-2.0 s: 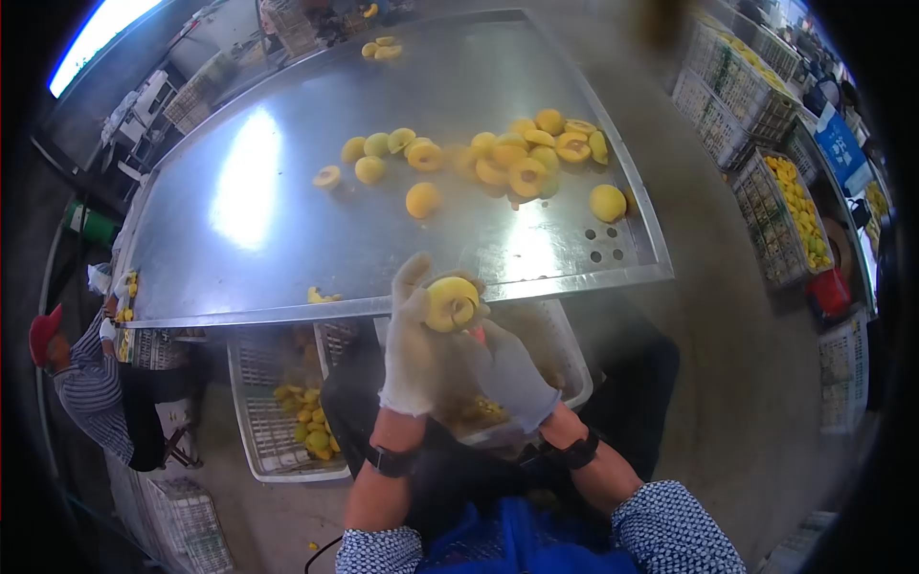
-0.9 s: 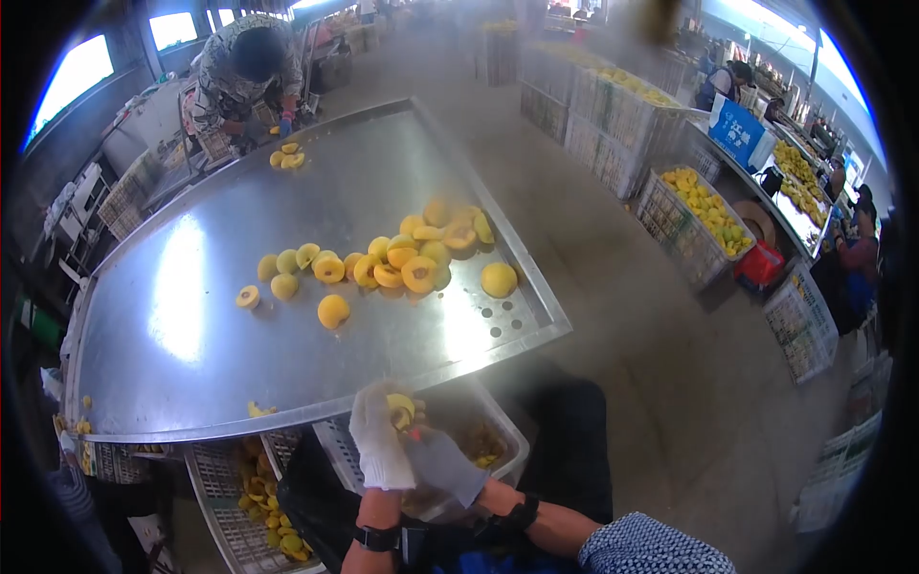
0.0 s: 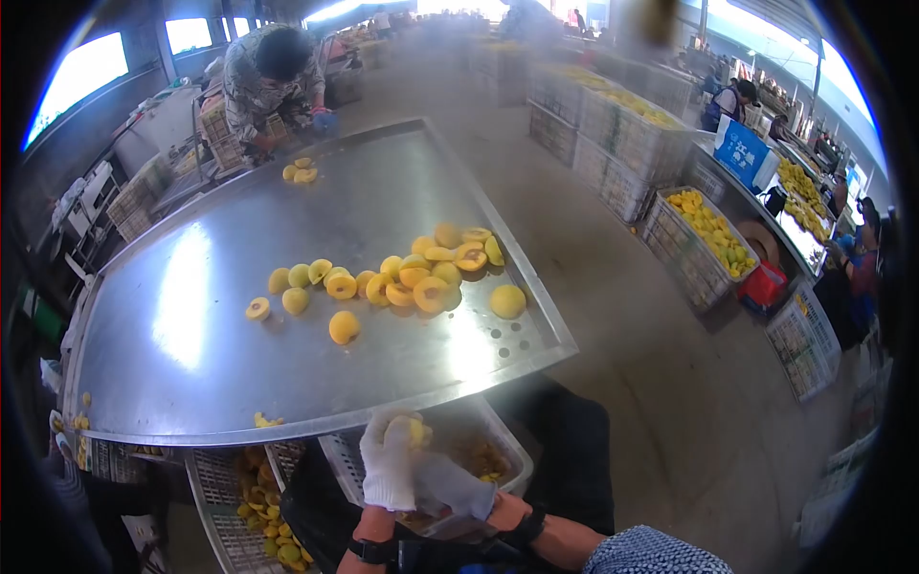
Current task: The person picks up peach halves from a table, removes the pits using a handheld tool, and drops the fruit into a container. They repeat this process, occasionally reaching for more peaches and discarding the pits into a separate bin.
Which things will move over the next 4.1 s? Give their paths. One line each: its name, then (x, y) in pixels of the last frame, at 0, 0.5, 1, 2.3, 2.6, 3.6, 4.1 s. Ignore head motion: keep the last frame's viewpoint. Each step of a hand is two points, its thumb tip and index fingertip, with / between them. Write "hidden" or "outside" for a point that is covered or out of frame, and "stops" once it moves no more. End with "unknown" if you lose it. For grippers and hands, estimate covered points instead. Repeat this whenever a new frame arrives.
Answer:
red-handled pitting tool: hidden hidden hidden (458, 471) (472, 475) (459, 510) (448, 501)
yellow-green peach half: (411, 433) (411, 433) (417, 436) (446, 427) (461, 434) (474, 481) (466, 478)
left hand: (399, 416)/(410, 414) (383, 419)/(415, 420) (403, 414)/(418, 416) (453, 424)/(462, 418) (466, 433)/(478, 424) (461, 464)/(475, 469) (452, 454)/(472, 470)
right hand: (409, 461)/(401, 480) (409, 466)/(402, 472) (409, 462)/(402, 474) (465, 442)/(452, 479) (479, 447)/(466, 488) (451, 493)/(451, 515) (453, 488)/(448, 515)

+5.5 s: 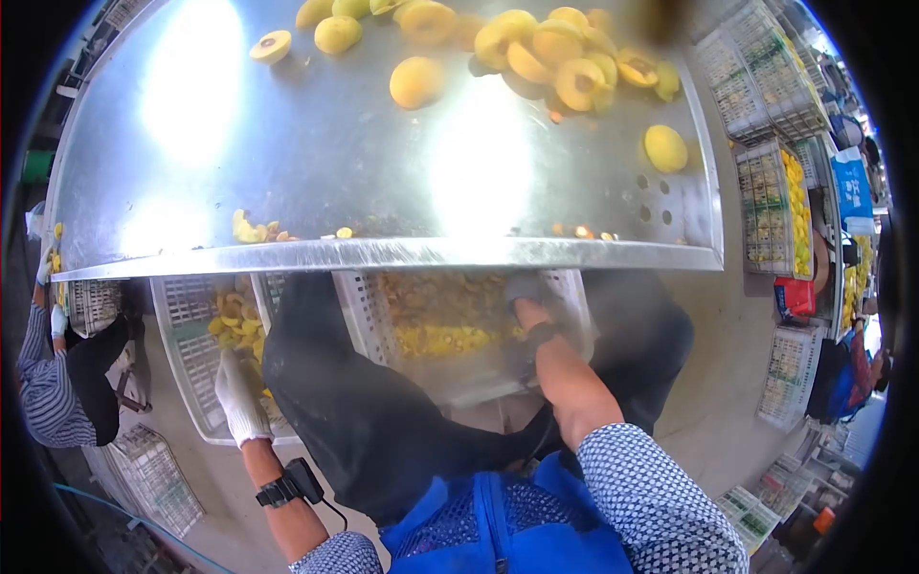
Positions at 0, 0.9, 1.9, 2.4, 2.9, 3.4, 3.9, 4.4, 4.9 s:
red-handled pitting tool: hidden hidden hidden (569, 311) (560, 346) (579, 325) (540, 373) (527, 365) (534, 425)
orange-yellow peach half: (416, 82) (416, 82) (416, 82) (416, 82) (416, 82) (422, 132) (495, 317) (507, 313) (514, 347)
left hand: (222, 347)/(246, 350) (237, 360)/(250, 360) (243, 370)/(248, 376) (232, 382)/(227, 390) (306, 147)/(286, 108) (486, 114)/(461, 79) (462, 345)/(516, 291) (518, 314)/(537, 293) (545, 359)/(557, 348)
right hand: (506, 278)/(511, 272) (491, 253)/(491, 249) (457, 316)/(460, 304) (564, 325)/(565, 327) (550, 361)/(554, 354) (574, 330)/(573, 311) (523, 393)/(533, 372) (511, 384)/(501, 366) (535, 416)/(504, 445)

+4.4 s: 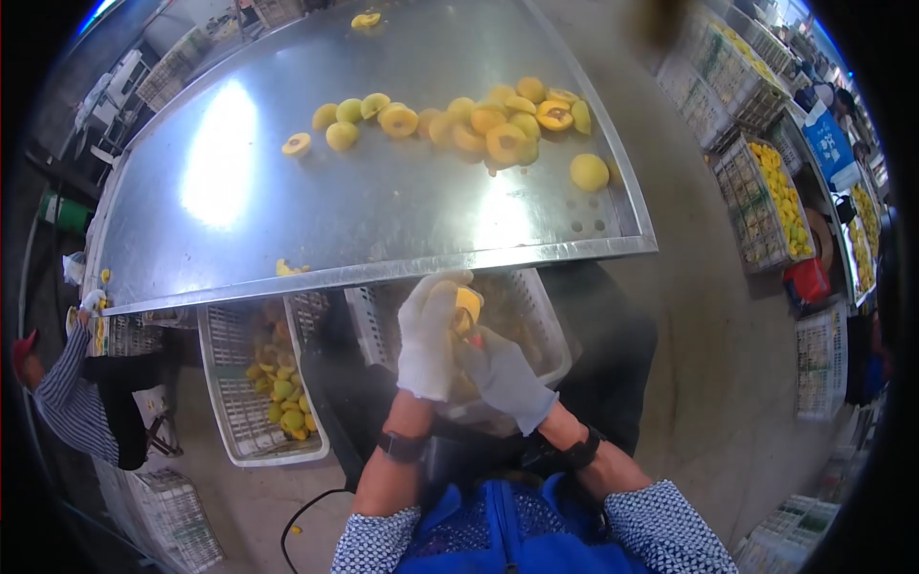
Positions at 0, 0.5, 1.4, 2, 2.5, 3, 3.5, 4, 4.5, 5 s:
red-handled pitting tool: (474, 337) (474, 371) (504, 345) (518, 334) (530, 285) (483, 324) (474, 332) (473, 346) (490, 344) (503, 341)
orange-yellow peach half: (462, 309) (467, 330) (349, 328) hidden hidden hidden hidden hidden hidden hidden
yellow peach half: (442, 131) (442, 131) (442, 131) (441, 127) (431, 213) (448, 296) (464, 303) (475, 317) (320, 329) hidden
left hand: (450, 288)/(466, 278) (467, 312)/(485, 313) (305, 307)/(338, 299) (438, 136)/(437, 109) (436, 210)/(433, 177) (409, 276)/(444, 260) (443, 275)/(466, 277) (459, 280)/(494, 295) (290, 308)/(306, 301) (419, 161)/(402, 142)
right hand: (458, 347)/(459, 344) (467, 356)/(457, 394) (485, 287)/(476, 318) (507, 340)/(502, 351) (510, 282)/(502, 294) (466, 333)/(476, 330) (456, 337)/(459, 344) (484, 337)/(462, 369) (478, 315)/(477, 300) (496, 336)/(496, 357)

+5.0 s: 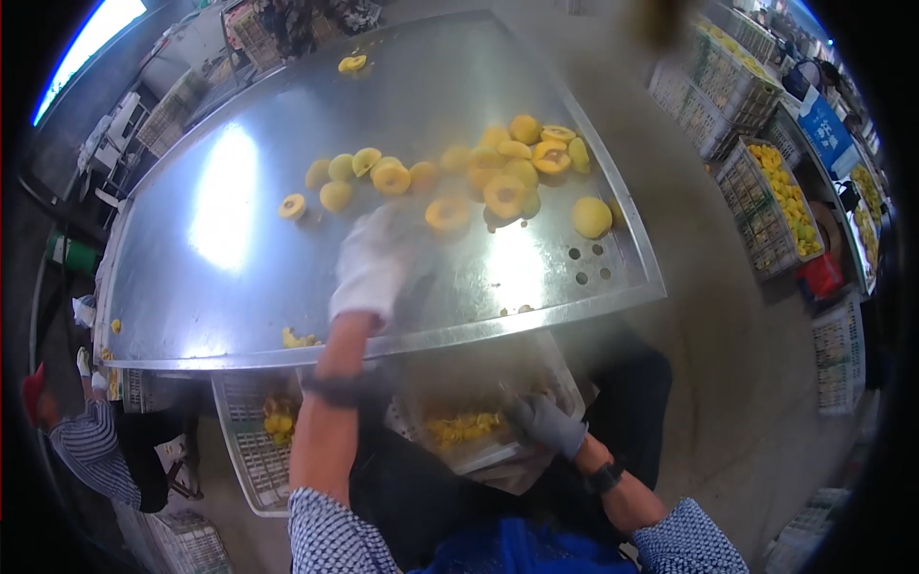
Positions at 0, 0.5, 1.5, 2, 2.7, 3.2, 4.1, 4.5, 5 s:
red-handled pitting tool: (513, 402) (505, 365) (485, 417) (487, 375) (524, 377) (533, 338) (499, 395) stops
orange-yellow peach half: (448, 214) (439, 311) (482, 388) (348, 381) hidden hidden hidden hidden hidden
yellow peach half: (505, 195) (505, 195) (505, 195) (505, 195) (519, 180) (484, 336) (483, 371) (479, 379) (481, 379)
left hand: (413, 231)/(394, 210) (445, 297)/(440, 278) (451, 354)/(493, 365) (319, 368)/(335, 362) (522, 198)/(509, 174) (497, 337)/(477, 304) (459, 358)/(478, 351) (453, 367)/(468, 355) (472, 373)/(485, 346)
right hand: (505, 399)/(507, 416) (492, 383)/(496, 377) (499, 414)/(475, 443) (488, 367)/(479, 398) (515, 380)/(512, 398) (523, 358)/(516, 365) (482, 405)/(494, 400) (483, 406)/(485, 404) (482, 410)/(478, 415)

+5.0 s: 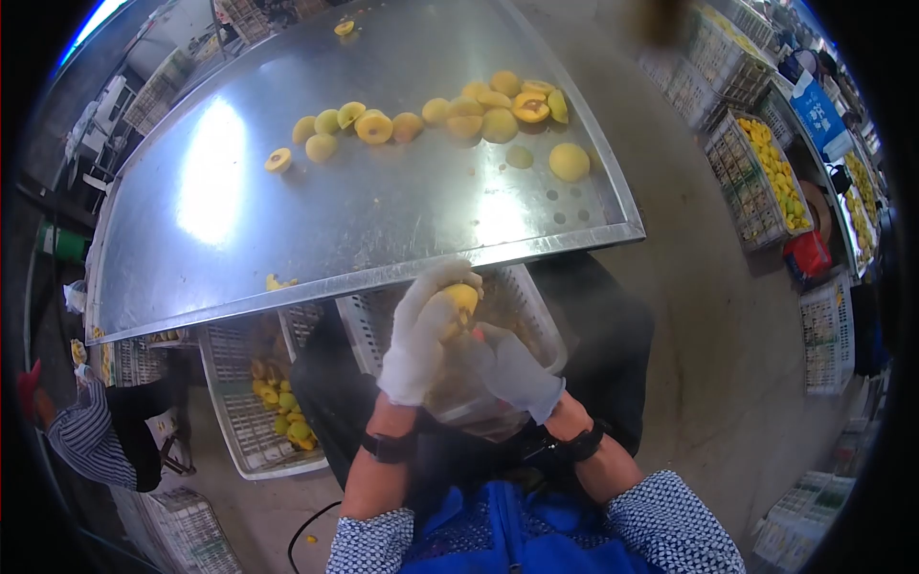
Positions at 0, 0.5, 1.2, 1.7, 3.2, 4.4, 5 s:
red-handled pitting tool: (475, 333) (475, 357) (466, 350) (485, 327) (466, 313) (460, 324) (462, 326)
yellow peach half: (457, 307) (460, 320) (416, 313) hidden hidden hidden hidden
yellow peach half: (373, 128) (373, 128) (373, 128) (373, 128) (450, 289) (452, 297) (456, 299)
left hand: (445, 293)/(459, 269) (472, 309)/(486, 303) (367, 290)/(416, 282) (220, 296)/(205, 294) (428, 263)/(434, 263) (437, 265)/(452, 271) (449, 269)/(457, 275)
right hand: (458, 338)/(456, 349) (471, 342)/(456, 384) (470, 350)/(460, 379) (472, 317)/(475, 341) (450, 318)/(448, 311) (444, 330)/(443, 328) (443, 329)/(435, 336)

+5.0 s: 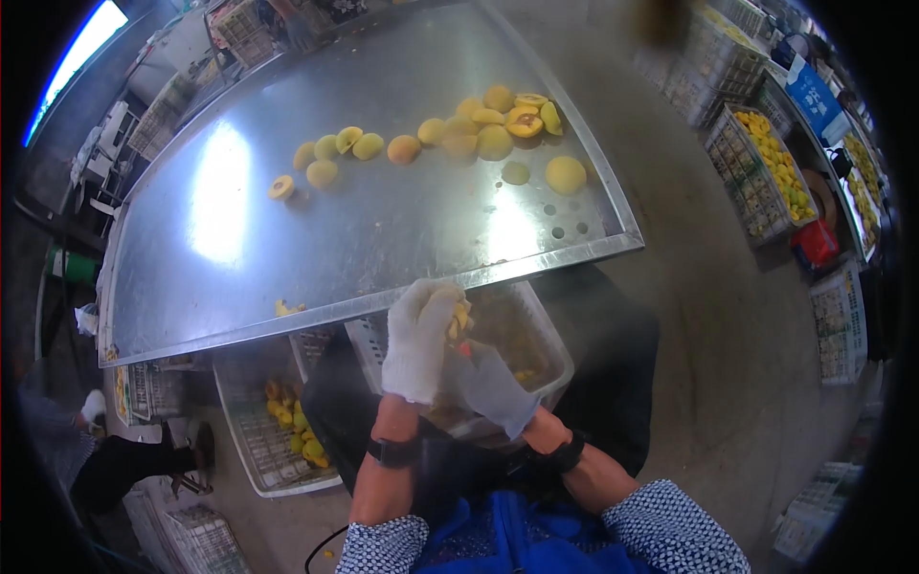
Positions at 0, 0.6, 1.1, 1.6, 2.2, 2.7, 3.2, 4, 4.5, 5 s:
red-handled pitting tool: (464, 346) (462, 348) (452, 349) (450, 348) (455, 355) (452, 361) (456, 357) (477, 352) (474, 358) (472, 357)
yellow peach half: (457, 320) (459, 319) (450, 323) (446, 324) (451, 330) (447, 337) (442, 334) (440, 326) (455, 336) (463, 333)
left hand: (447, 292)/(456, 297) (445, 292)/(455, 298) (439, 286)/(452, 299) (437, 287)/(452, 298) (435, 301)/(450, 308) (438, 308)/(451, 315) (405, 296)/(452, 315) (415, 326)/(425, 300) (429, 318)/(447, 308) (449, 315)/(462, 312)
right hand: (445, 350)/(439, 357) (446, 349)/(439, 351) (438, 350)/(437, 355) (435, 353)/(434, 353) (442, 360)/(441, 362) (435, 365)/(435, 366) (437, 366)/(441, 362) (461, 366)/(462, 357) (460, 364)/(460, 361) (457, 362)/(462, 367)

